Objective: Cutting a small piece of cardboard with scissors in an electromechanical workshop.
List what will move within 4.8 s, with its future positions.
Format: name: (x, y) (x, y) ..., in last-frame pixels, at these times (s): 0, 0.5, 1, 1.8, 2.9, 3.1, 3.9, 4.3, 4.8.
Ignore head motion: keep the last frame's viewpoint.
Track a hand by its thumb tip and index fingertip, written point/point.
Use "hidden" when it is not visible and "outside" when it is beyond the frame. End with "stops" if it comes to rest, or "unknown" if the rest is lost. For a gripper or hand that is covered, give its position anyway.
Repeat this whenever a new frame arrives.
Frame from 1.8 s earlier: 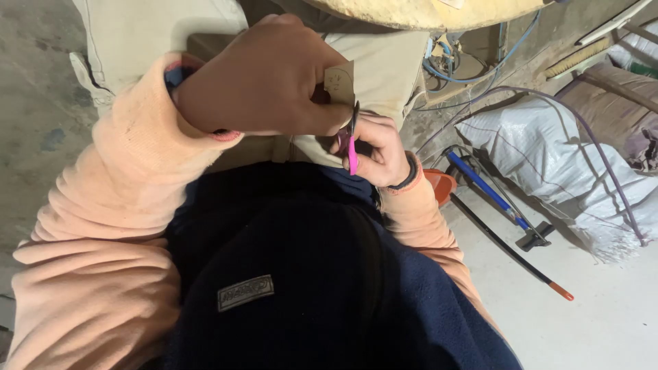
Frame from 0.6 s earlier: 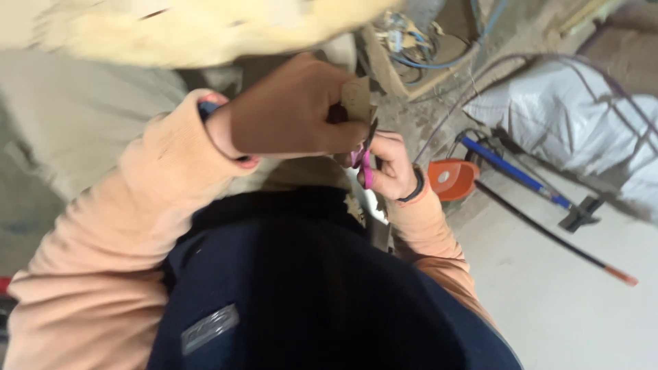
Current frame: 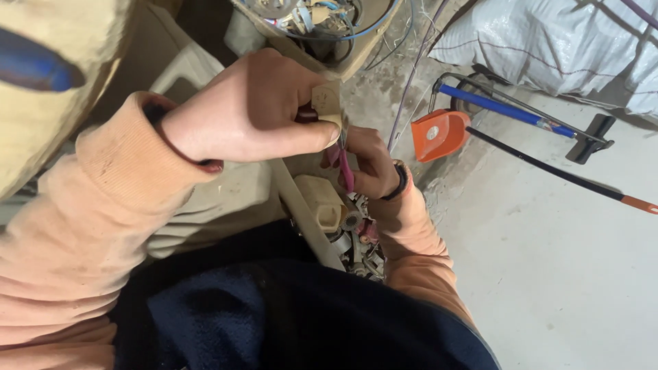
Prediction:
pink-handled scissors: (342, 150) (354, 59) (354, 91) (286, 132) (224, 168) (227, 169) (229, 164) (228, 165) (233, 161)
small tan cardboard piece: (327, 103) (305, 97) (224, 135) (195, 151) (170, 147) (171, 152) (176, 160) (173, 162) (173, 167)
left hand: (329, 138)/(305, 125) (309, 121)/(289, 127) (245, 160)/(240, 146) (213, 162)/(208, 147) (157, 143)/(154, 149) (159, 147)/(154, 153) (164, 148)/(154, 158) (164, 150)/(152, 165) (162, 150)/(150, 166)
right hand: (340, 176)/(332, 161) (355, 92)/(346, 108) (347, 114)/(323, 76) (241, 150)/(245, 83) (221, 210)/(216, 179) (229, 211)/(216, 180) (226, 210)/(223, 181) (233, 214)/(217, 167) (223, 200)/(227, 172)

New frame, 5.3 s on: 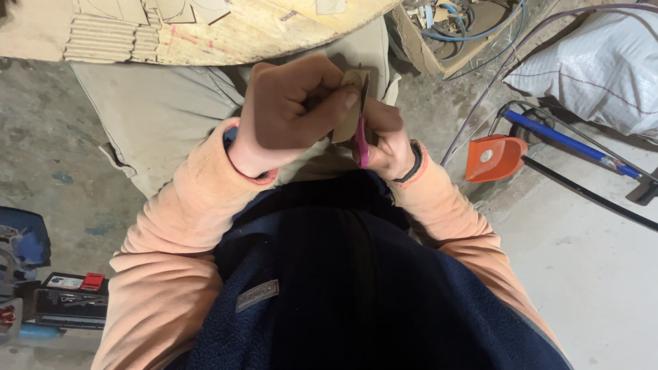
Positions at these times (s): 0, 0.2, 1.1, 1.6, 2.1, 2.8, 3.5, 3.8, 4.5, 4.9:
pink-handled scissors: (362, 121) (360, 123) (357, 127) (355, 131) (346, 139) (350, 138) (450, 90) (454, 73) (421, 57) (344, 99)
small tan cardboard piece: (351, 106) (347, 109) (333, 121) (324, 128) (300, 145) (299, 152) (438, 69) (449, 56) (129, 72) outside
left hand: (349, 92)/(335, 101) (345, 98)/(331, 106) (332, 106)/(322, 113) (328, 116)/(311, 118) (305, 130)/(297, 132) (310, 139)/(301, 135) (456, 68)/(446, 69) (469, 56)/(449, 60) (139, 83)/(136, 74) outside
right hand: (355, 152)/(343, 123) (356, 158)/(344, 129) (349, 157)/(342, 140) (352, 164)/(347, 146) (344, 170)/(343, 156) (349, 170)/(347, 153) (439, 120)/(433, 111) (439, 102)/(433, 102) (427, 66)/(403, 64) (349, 116)/(345, 108)

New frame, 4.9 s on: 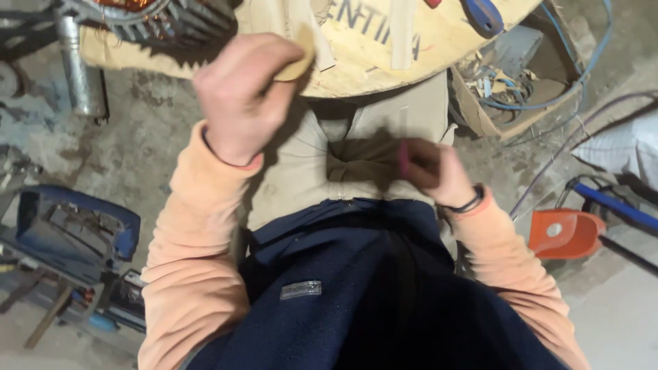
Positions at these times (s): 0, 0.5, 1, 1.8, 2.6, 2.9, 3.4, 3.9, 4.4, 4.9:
pink-handled scissors: (404, 149) (361, 162) (355, 168) (350, 166) (347, 165) (345, 165) (376, 171) (437, 170) (420, 169) (418, 167)
small tan cardboard piece: (298, 60) (373, 21) (380, 17) hidden hidden hidden hidden hidden hidden hidden
small tan cardboard piece: (402, 35) (402, 35) (402, 35) (402, 35) (402, 35) (418, 24) (385, 80) (403, 151) (387, 165) (394, 166)
left hand: (290, 59)/(292, 48) (342, 55)/(348, 28) (354, 44)/(352, 30) outside (365, 123)/(387, 55) (388, 110)/(413, 42) (359, 102)/(377, 88) (370, 163)/(373, 169) (361, 192)/(386, 183) (371, 220)/(389, 191)
right hand: (406, 163)/(403, 157) (363, 181)/(364, 174) (361, 184)/(358, 172) (357, 183)/(359, 174) (352, 183)/(357, 178) (351, 183)/(354, 176) (369, 187)/(367, 178) (396, 189)/(403, 143) (384, 177)/(407, 138) (385, 179)/(402, 137)

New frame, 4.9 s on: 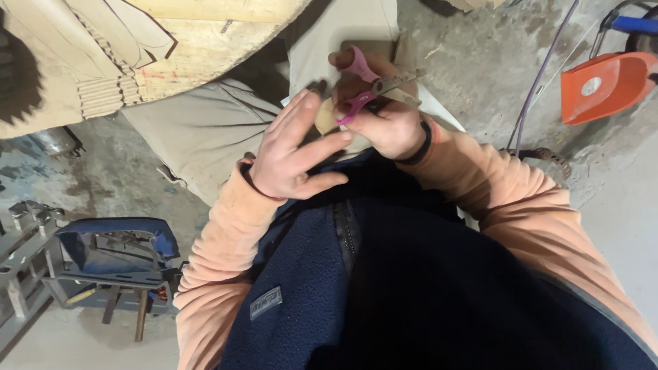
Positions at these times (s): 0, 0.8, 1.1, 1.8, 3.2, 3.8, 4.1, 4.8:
pink-handled scissors: (375, 88) (373, 75) (384, 109) (329, 124) (325, 135) stops
small tan cardboard piece: (328, 116) (286, 125) (286, 128) (222, 145) (216, 140) (208, 143) (207, 143) (202, 149)
left hand: (347, 172)/(348, 137) (306, 128)/(316, 116) (313, 129)/(315, 118) (279, 111)/(283, 107) (291, 109)/(294, 112) (287, 110)/(292, 111) (286, 111)/(290, 112) (291, 113)/(294, 112)
right hand: (342, 121)/(342, 58) (343, 124)/(340, 101) (341, 133)/(340, 74) (326, 152)/(320, 137) (333, 174)/(320, 152) (330, 170)/(325, 152) stops

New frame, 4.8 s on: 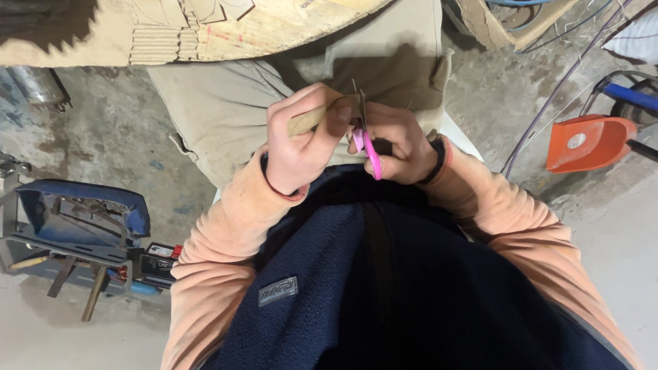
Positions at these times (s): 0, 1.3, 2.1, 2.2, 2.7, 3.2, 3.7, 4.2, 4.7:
pink-handled scissors: (364, 131) (372, 133) (368, 131) (367, 131) (360, 134) (356, 136) (353, 136) (355, 139) (350, 141)
small tan cardboard piece: (317, 116) (310, 120) (309, 120) (308, 120) (303, 120) (292, 117) (284, 110) (280, 108) (273, 108)
left hand: (343, 106)/(345, 106) (336, 121)/(334, 120) (334, 118)/(335, 122) (336, 123)/(336, 123) (329, 122)/(333, 121) (323, 127)/(326, 128) (306, 127)/(295, 138) (303, 132)/(290, 142) (294, 138)/(294, 149)
right hand: (367, 167)/(357, 148) (366, 159)/(358, 144) (363, 162)/(354, 147) (362, 162)/(354, 147) (359, 171)/(353, 154) (358, 170)/(354, 154) (354, 173)/(357, 156) (355, 172)/(360, 159) (353, 174)/(357, 161)

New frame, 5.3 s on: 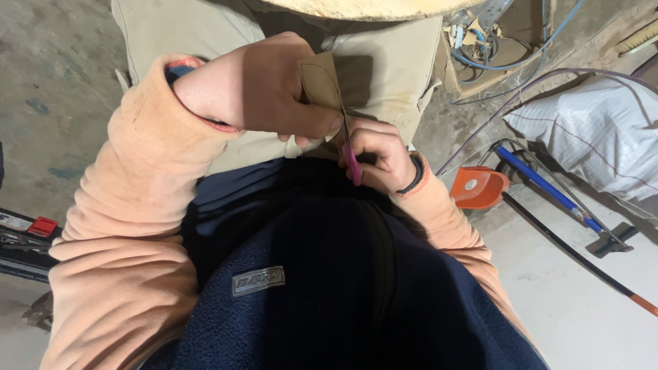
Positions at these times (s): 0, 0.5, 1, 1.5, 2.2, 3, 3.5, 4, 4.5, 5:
pink-handled scissors: (347, 140) (351, 141) (356, 137) (351, 137) (348, 137) (353, 139) (349, 135) (353, 132) stops
small tan cardboard piece: (322, 84) (327, 90) (340, 100) (337, 105) (335, 107) (339, 116) (329, 118) (334, 109) (338, 114) (336, 118)
left hand: (335, 125)/(314, 137) (322, 111)/(310, 112) (334, 115)/(307, 121) (331, 114)/(295, 123) (326, 115)/(301, 128) (329, 124)/(311, 132) (320, 128)/(314, 140) (337, 112)/(330, 122) (338, 112)/(338, 119) (338, 111)/(333, 122)
right hand: (344, 170)/(352, 160) (346, 170)/(354, 164) (351, 165)/(350, 153) (349, 171)/(344, 155) (341, 165)/(344, 156) (347, 166)/(351, 155) (344, 169)/(346, 158) (347, 168)/(342, 154) (357, 168)/(340, 145) (353, 169)/(339, 142)

